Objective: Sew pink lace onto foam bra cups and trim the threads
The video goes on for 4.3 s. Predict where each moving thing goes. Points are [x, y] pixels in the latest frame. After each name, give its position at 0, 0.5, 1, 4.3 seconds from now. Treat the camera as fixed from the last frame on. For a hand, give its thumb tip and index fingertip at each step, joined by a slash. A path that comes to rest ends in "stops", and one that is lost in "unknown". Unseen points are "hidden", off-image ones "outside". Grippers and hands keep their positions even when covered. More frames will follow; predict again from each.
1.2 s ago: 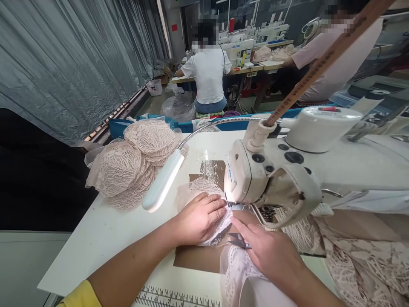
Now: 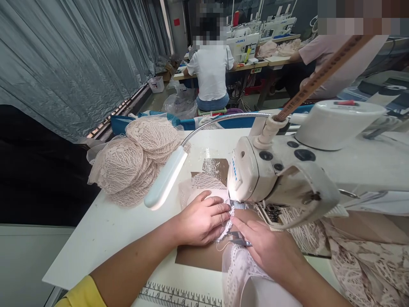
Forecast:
pink lace-covered foam bra cup: [208, 209] [207, 206] [207, 206] [184, 251]
metal thread snips: [240, 240] [242, 231] [239, 239] [279, 255]
left hand: [227, 229]/[234, 217] [227, 229]/[231, 212] [227, 228]/[233, 217] [197, 225]/[204, 214]
right hand: [254, 237]/[231, 217] [246, 227]/[235, 209] [252, 236]/[231, 217] [249, 251]/[246, 227]

